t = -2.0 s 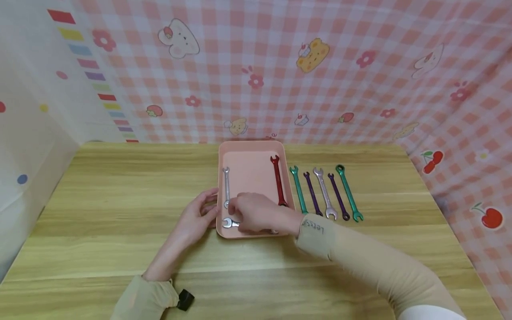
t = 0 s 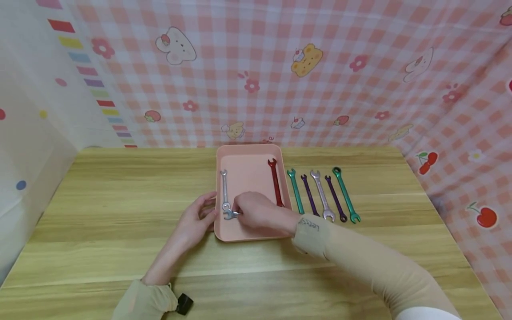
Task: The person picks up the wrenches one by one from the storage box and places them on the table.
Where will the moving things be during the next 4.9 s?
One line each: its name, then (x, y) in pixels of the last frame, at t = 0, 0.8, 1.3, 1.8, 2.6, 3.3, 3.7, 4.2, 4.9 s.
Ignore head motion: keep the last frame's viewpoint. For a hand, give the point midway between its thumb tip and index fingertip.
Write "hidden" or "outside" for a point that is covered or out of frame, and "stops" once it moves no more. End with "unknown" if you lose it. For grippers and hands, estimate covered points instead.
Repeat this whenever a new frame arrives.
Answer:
medium silver open-end wrench: (250, 218) (256, 198) (284, 192) (329, 191) (361, 195) stops
right hand: (237, 213) (243, 186) (273, 174) (316, 174) (350, 180) (349, 182) (349, 184) (349, 185) (331, 167)

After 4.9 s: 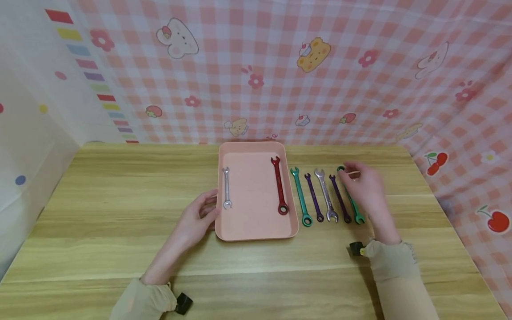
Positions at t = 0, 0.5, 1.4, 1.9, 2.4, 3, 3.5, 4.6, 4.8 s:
small silver open-end wrench: (227, 188) (227, 188) (227, 188) (227, 188) (227, 188) (236, 186) (243, 182) (239, 174) (244, 174)
right hand: (336, 167) (309, 170) (256, 171) (231, 171) (226, 173) (232, 175) (236, 175) (232, 167) (236, 164)

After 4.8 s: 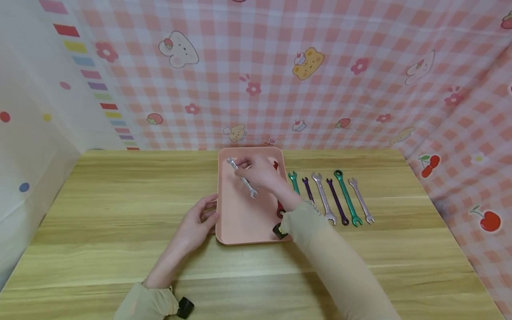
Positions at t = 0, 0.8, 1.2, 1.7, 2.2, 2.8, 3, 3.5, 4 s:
small silver open-end wrench: (243, 178) (304, 176) (337, 183) (370, 184) (378, 194) (375, 202) (374, 202) (372, 202) (370, 201)
right hand: (235, 168) (298, 164) (329, 172) (358, 172) (367, 181) (365, 188) stops

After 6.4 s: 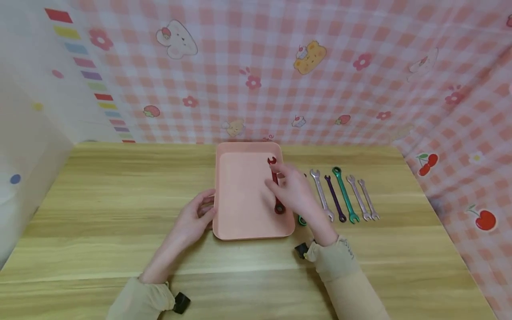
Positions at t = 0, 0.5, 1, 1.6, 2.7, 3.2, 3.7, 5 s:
red combination wrench: (276, 185) (276, 186) (271, 185) (257, 187) (251, 189) (249, 189) (246, 182) (316, 178)
right hand: (266, 172) (262, 173) (260, 178) (249, 180) (243, 183) (237, 185) (237, 176) (308, 164)

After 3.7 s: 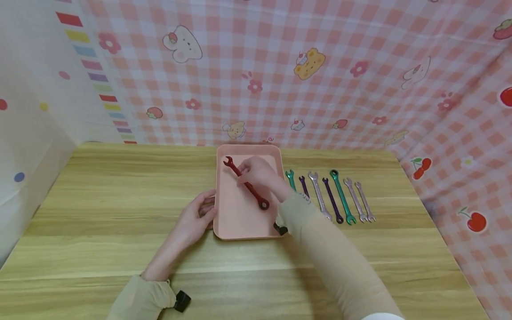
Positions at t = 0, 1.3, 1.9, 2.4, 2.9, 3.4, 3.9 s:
red combination wrench: (246, 183) (314, 179) (351, 184) (379, 187) (387, 195) (380, 199) (378, 198)
right hand: (238, 177) (307, 165) (344, 170) (372, 175) (374, 182) (371, 183) (367, 186)

